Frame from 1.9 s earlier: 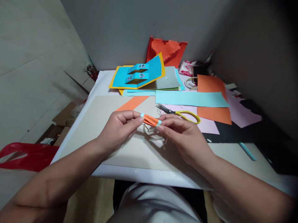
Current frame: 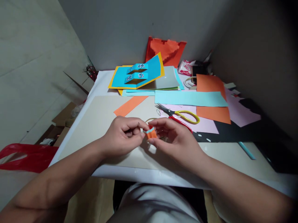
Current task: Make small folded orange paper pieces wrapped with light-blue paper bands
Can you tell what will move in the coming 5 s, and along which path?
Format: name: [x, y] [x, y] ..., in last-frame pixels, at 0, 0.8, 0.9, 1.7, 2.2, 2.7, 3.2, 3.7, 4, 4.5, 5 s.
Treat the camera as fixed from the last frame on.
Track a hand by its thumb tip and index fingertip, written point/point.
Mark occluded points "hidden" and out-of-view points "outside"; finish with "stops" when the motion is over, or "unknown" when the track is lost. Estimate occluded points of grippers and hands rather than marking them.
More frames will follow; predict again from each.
left hand: [143, 135]/[148, 135] [141, 134]/[152, 134] [141, 134]/[151, 133] [146, 129]/[144, 135] [147, 131]/[143, 137] [146, 131]/[143, 136] [146, 133]/[144, 137] [146, 131]/[144, 136] [146, 132]/[143, 137] [146, 134]/[143, 138] [143, 130]/[145, 130]
right hand: [149, 140]/[149, 126] [157, 133]/[156, 124] [155, 133]/[155, 123] [152, 131]/[146, 130] [148, 135]/[146, 135] [149, 133]/[144, 135] [151, 129]/[144, 135] [152, 128]/[143, 137] [146, 140]/[141, 134] [152, 130]/[146, 128] [147, 142]/[145, 133]

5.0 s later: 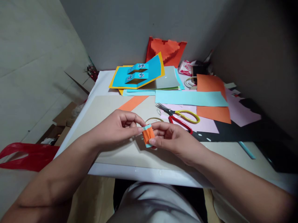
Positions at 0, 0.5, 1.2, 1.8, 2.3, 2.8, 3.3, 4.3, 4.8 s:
folded orange paper piece with light-blue bands: [149, 136] [151, 127] [150, 126] [148, 130] [148, 125] [150, 125] [151, 125] [147, 126] [149, 130]
left hand: [144, 129]/[145, 129] [151, 133]/[150, 116] [153, 135]/[148, 124] [147, 123]/[136, 134] [145, 117]/[136, 130] [147, 117]/[136, 130] [148, 120]/[142, 130] [142, 129]/[147, 124] [137, 132]/[151, 125]
right hand: [148, 141]/[146, 132] [152, 130]/[148, 118] [153, 128]/[151, 122] [151, 130]/[145, 132] [151, 135]/[146, 128] [153, 132]/[147, 124] [159, 131]/[149, 125] [158, 123]/[154, 118] [157, 127]/[156, 120]

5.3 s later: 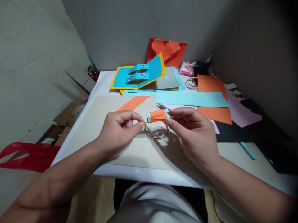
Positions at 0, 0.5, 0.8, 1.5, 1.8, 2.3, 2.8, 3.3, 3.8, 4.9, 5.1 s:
folded orange paper piece with light-blue bands: [158, 116] [153, 121] [153, 122] [155, 136] [150, 141] [148, 146] [148, 148] [147, 150] [148, 152] stops
left hand: [141, 123]/[143, 125] [147, 124]/[144, 125] [150, 125]/[146, 127] [152, 134]/[148, 136] [151, 138]/[146, 142] [149, 140]/[146, 144] [147, 141]/[146, 147] [147, 143]/[145, 150] [148, 145]/[146, 150] [152, 146]/[148, 148] [150, 147]/[148, 154]
right hand: [166, 119]/[171, 114] [166, 130]/[164, 125] [166, 127]/[163, 125] [161, 136]/[146, 129] [157, 137]/[147, 133] [155, 141]/[145, 133] [151, 144]/[146, 134] [151, 144]/[147, 137] [152, 146]/[152, 135] stops

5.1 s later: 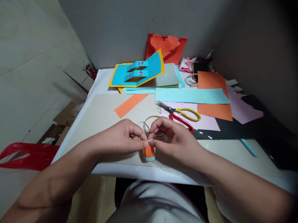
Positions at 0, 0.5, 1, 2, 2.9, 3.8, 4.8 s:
folded orange paper piece with light-blue bands: [149, 151] [146, 143] [146, 129] [151, 126] [145, 130] [136, 128] [152, 122]
left hand: [149, 145]/[147, 152] [145, 136]/[139, 140] [145, 123]/[141, 127] [149, 131]/[139, 139] [143, 127]/[140, 131] [132, 126]/[132, 128] [131, 112]/[135, 112]
right hand: [151, 142]/[152, 134] [151, 138]/[154, 133] [153, 140]/[149, 142] [150, 132]/[149, 124] [146, 140]/[143, 134] [149, 135]/[146, 126] [152, 123]/[151, 113]

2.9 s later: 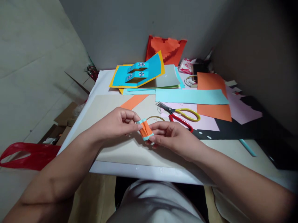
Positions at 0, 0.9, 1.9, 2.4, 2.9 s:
folded orange paper piece with light-blue bands: [145, 130] [136, 128] [150, 124] [140, 110] [139, 111]
left hand: [144, 126]/[140, 130] [133, 125]/[132, 128] [131, 112]/[136, 112] [125, 105]/[129, 102] [125, 106]/[129, 103]
right hand: [147, 139]/[143, 133] [149, 134]/[147, 125] [152, 123]/[151, 114] [138, 106]/[139, 105] [155, 94]/[155, 90]

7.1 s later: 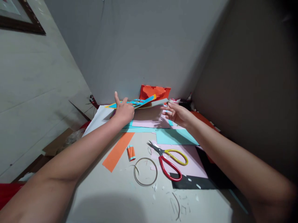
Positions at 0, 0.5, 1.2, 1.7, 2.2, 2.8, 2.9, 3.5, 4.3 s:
blue and yellow pop-up card: [137, 103] [138, 102] [140, 104] [140, 112] [138, 117] [139, 108] [138, 107] [141, 105] [144, 102]
stack of colored paper with grey top sheet: [154, 105] [156, 108] [156, 109] [162, 115] [161, 121] [159, 113] [158, 111] [157, 111] [157, 108]
left hand: [135, 109]/[134, 112] [135, 107]/[135, 110] [141, 112]/[138, 110] [140, 126]/[137, 123] [134, 130]/[130, 135] [135, 128]/[135, 121] [137, 127]/[138, 116] [136, 115]/[132, 115] [140, 109]/[134, 110]
right hand: [165, 106]/[163, 104] [157, 125]/[156, 121] [158, 114]/[158, 109] [163, 124]/[161, 126] [167, 131]/[164, 133] [165, 118]/[163, 119] [163, 116]/[162, 116] [161, 117]/[159, 119] [147, 124]/[147, 119]

